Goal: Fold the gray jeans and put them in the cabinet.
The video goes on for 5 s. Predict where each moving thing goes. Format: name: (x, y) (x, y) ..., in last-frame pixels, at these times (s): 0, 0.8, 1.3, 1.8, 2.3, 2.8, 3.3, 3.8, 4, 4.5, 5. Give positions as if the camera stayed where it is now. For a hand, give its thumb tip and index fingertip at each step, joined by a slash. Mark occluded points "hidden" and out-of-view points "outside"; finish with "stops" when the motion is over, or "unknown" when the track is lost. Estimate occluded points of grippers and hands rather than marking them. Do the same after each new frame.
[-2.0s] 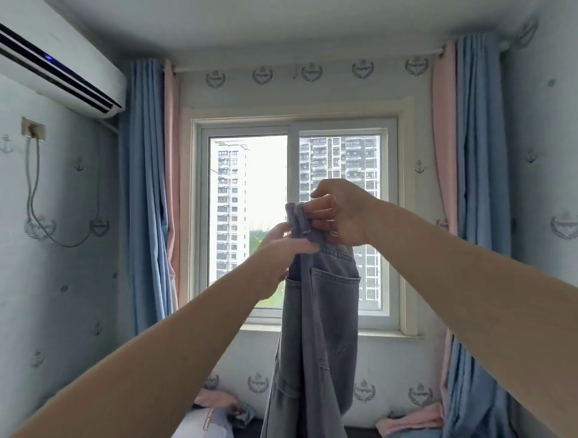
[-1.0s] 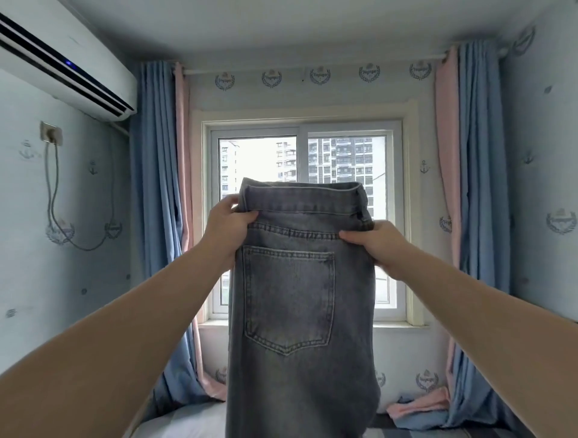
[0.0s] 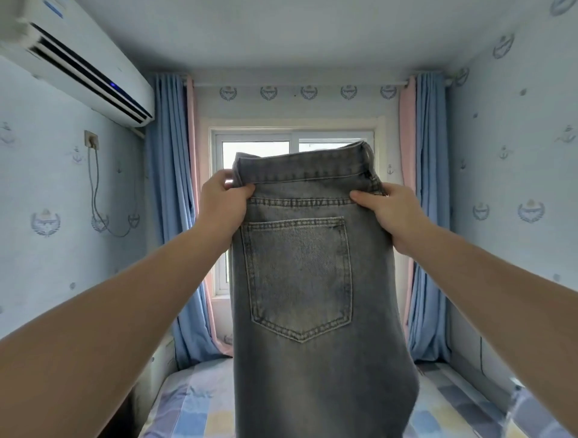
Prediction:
gray jeans: (321, 303) (265, 361) outside outside outside outside outside outside outside outside outside
left hand: (250, 183)/(249, 173) (211, 287)/(210, 282) (207, 381)/(205, 377) (211, 429)/(205, 423) outside outside outside outside outside outside outside
right hand: (349, 191)/(351, 189) (277, 286)/(280, 285) (246, 375)/(248, 376) (237, 424)/(243, 419) outside outside outside outside outside outside outside

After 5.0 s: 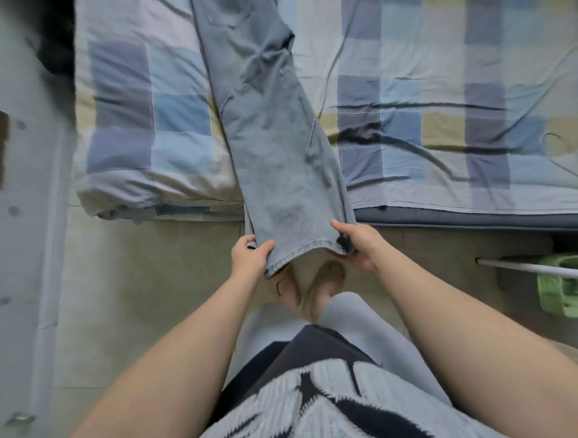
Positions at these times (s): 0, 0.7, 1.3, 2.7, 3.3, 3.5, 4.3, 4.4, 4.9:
gray jeans: (273, 126) (244, 216) (246, 263) (243, 241) (225, 123) (232, 97) (249, 125) (249, 125) (248, 132)
left hand: (273, 243)/(263, 241) (211, 353)/(216, 354) (223, 412)/(235, 423) (197, 331)/(201, 332) (171, 88)/(177, 86) (176, 45)/(181, 42) (228, 98)/(226, 98) (230, 121)/(220, 114) (230, 178)/(217, 184)
right hand: (327, 227)/(324, 229) (311, 347)/(307, 339) (293, 381)/(240, 384) (314, 328)/(310, 326) (289, 84)/(285, 87) (282, 38)/(280, 42) (265, 91)/(275, 84) (271, 112)/(282, 103) (271, 185)/(287, 184)

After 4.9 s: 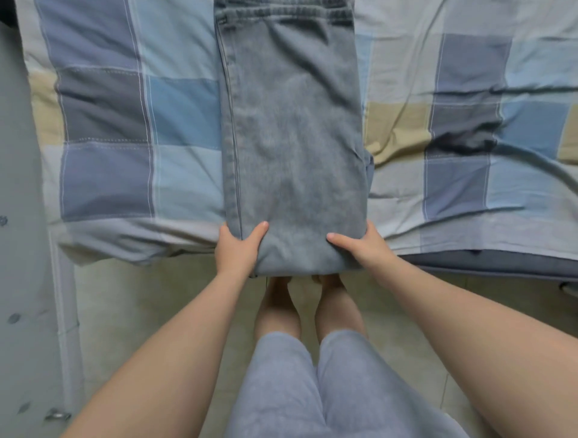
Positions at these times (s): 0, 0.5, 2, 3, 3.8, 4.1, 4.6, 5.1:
gray jeans: (294, 144) (304, 190) (294, 116) (309, 148) (513, 432) outside hidden hidden
left hand: (266, 223)/(247, 226) (271, 282)/(260, 280) (278, 131)/(250, 98) (263, 137)/(271, 151) (470, 323)/(438, 271) outside unknown
right hand: (327, 237)/(345, 224) (351, 296)/(355, 294) (313, 118)/(337, 86) (347, 124)/(350, 137) outside outside unknown

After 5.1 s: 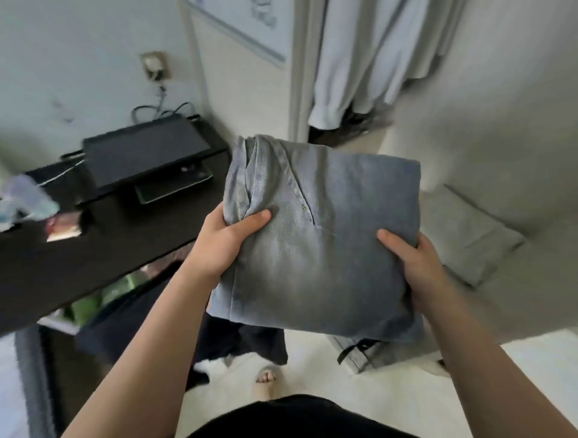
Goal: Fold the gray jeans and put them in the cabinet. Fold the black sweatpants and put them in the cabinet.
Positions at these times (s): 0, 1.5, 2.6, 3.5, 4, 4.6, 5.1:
gray jeans: (318, 239) (463, 211) (457, 226) (448, 217) (448, 217) (448, 217) hidden
black sweatpants with white drawstring: (154, 316) (154, 316) (154, 316) (154, 316) (154, 316) (154, 316) (190, 344)
left hand: (269, 214)/(261, 199) (450, 186)/(443, 186) (448, 226)/(450, 212) (389, 207)/(385, 189) (320, 255)/(307, 226) (167, 323)/(133, 301) (122, 366)/(116, 392)
right hand: (377, 232)/(378, 225) (507, 214)/(510, 224) (461, 235)/(480, 233) (389, 232)/(408, 215) (343, 257)/(352, 229) (252, 286)/(245, 249) (190, 296)/(181, 288)

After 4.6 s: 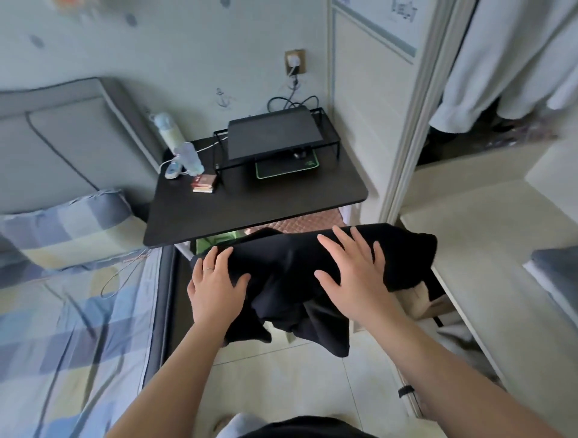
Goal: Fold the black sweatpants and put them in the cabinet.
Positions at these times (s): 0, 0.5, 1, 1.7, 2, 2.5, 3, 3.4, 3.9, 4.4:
black sweatpants with white drawstring: (294, 280) (254, 294) (232, 299) (70, 289) outside hidden outside outside outside outside
left hand: (246, 274)/(228, 249) (209, 294)/(201, 309) (212, 286)/(207, 295) (148, 207)/(145, 206) outside outside outside outside outside outside
right hand: (318, 268)/(321, 233) (267, 259)/(262, 250) (260, 241)/(257, 243) (21, 34)/(38, 47) unknown

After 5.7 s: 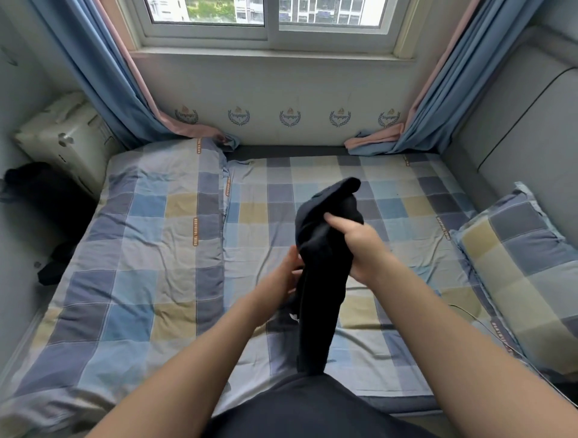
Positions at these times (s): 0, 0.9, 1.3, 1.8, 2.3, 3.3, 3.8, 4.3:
black sweatpants with white drawstring: (323, 266) (295, 291) (324, 298) (289, 294) (302, 293) (293, 297) (293, 294) (310, 194)
left hand: (307, 243)/(319, 259) (297, 201)/(302, 204) (321, 278)/(303, 253) (270, 247)/(275, 244) (279, 235)/(267, 229) (214, 277)/(227, 271) (210, 269)/(214, 258) (195, 98)/(188, 95)
right hand: (323, 216)/(315, 221) (305, 286)/(310, 297) (326, 219)/(321, 218) (301, 300)/(316, 257) (318, 263)/(316, 260) (388, 268)/(374, 266) (368, 260)/(364, 254) (409, 85)/(411, 87)

